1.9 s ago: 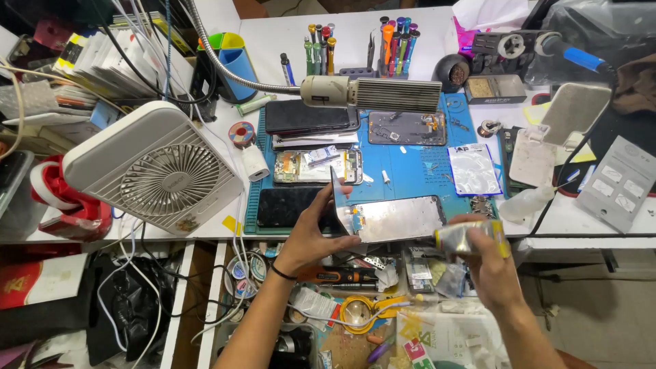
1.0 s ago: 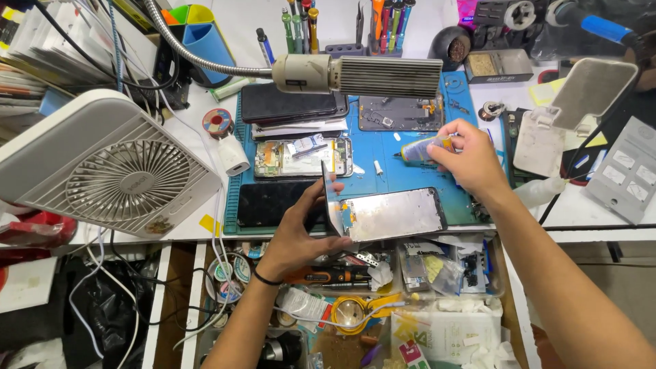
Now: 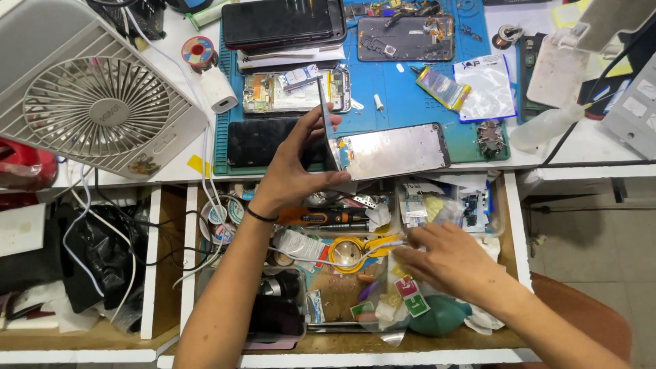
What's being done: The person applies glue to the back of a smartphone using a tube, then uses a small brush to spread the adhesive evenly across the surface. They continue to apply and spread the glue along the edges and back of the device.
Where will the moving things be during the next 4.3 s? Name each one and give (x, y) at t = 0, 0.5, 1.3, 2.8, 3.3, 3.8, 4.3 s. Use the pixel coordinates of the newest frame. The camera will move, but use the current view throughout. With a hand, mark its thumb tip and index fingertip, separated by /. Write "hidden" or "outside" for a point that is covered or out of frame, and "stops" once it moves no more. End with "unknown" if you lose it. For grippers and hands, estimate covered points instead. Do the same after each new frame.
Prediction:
flat silver metal tool: hidden hidden (388, 198) (519, 248) hidden hidden hidden
left hand: (350, 181)/(329, 103) (355, 180)/(337, 101) (353, 182)/(339, 103) (351, 176)/(335, 104) (354, 180)/(340, 102) stops
right hand: (407, 264)/(398, 252) (387, 214)/(383, 210) (424, 206)/(415, 203) (462, 248)/(461, 259) (390, 211)/(391, 208) (368, 233)/(371, 231) (373, 224)/(372, 219)

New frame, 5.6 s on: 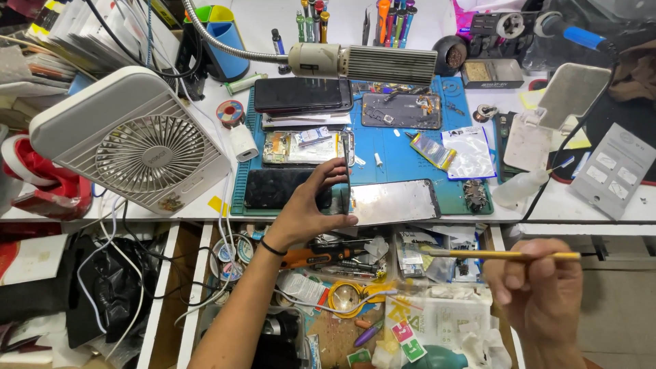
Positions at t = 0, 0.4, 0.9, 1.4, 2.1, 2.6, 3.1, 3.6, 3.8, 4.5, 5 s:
phone screen assembly with silver backing: (375, 201) (373, 201) (370, 200) (375, 191) stops
gold-handled craft knife: (500, 254) (460, 222) (432, 216) (398, 235) (408, 231) (413, 215) (399, 218) (392, 214) stops
right hand: (544, 265)/(524, 257) (491, 218)/(465, 212) (424, 219)/(419, 205) (381, 235)/(378, 227) (391, 229)/(387, 221) (398, 208)/(396, 215) (383, 206)/(386, 212) (377, 204)/(379, 212) stops

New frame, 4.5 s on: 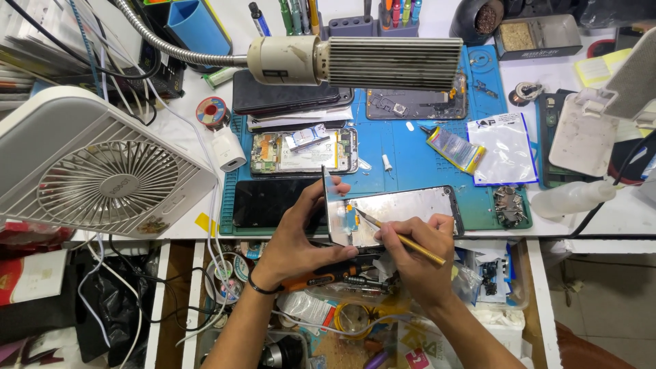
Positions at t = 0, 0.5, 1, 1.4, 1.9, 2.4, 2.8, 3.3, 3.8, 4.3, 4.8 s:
gold-handled craft knife: (401, 237) (401, 237) (402, 237) (407, 261) (408, 268) (405, 268) stops
right hand: (384, 226)/(383, 235) (385, 225)/(383, 235) (384, 226)/(383, 235) (383, 252)/(390, 258) (385, 257)/(389, 263) stops

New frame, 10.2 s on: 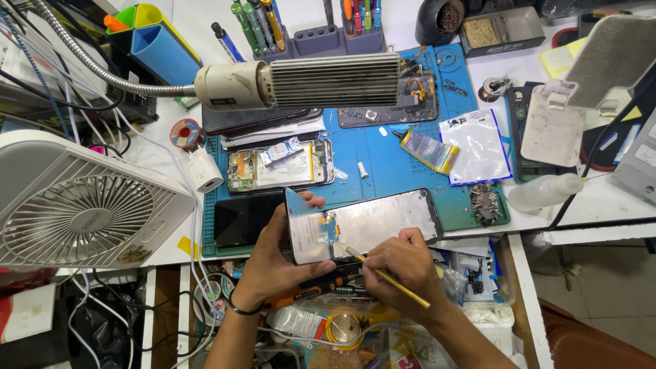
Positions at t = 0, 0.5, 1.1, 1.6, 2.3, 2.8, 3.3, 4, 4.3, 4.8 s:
right hand: (367, 261)/(370, 272) (367, 260)/(370, 272) (366, 260)/(369, 271) (364, 261)/(367, 271) (367, 262)/(369, 270) (370, 260)/(365, 257) (366, 266)/(361, 270) stops

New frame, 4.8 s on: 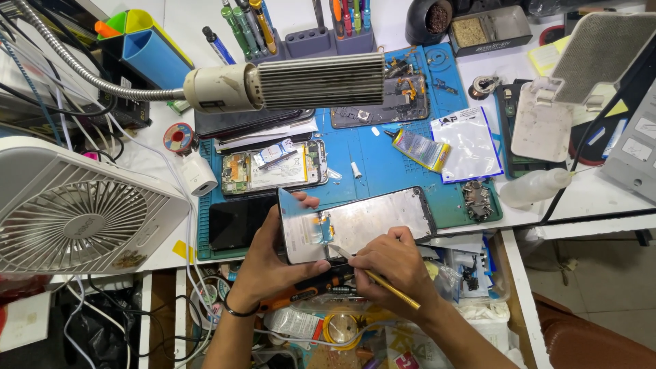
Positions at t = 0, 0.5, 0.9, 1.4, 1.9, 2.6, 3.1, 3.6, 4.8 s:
gold-handled craft knife: (374, 277) (373, 276) (373, 278) (372, 285) (373, 295) (375, 298) (385, 305) (386, 303) (384, 277)
right hand: (357, 262)/(354, 267) (350, 264)/(353, 268) (350, 264)/(353, 269) (351, 268)/(343, 260) (355, 270)/(336, 263) (353, 275)/(337, 262) (350, 275)/(338, 265) (349, 274)/(339, 262) (347, 239)/(340, 238)

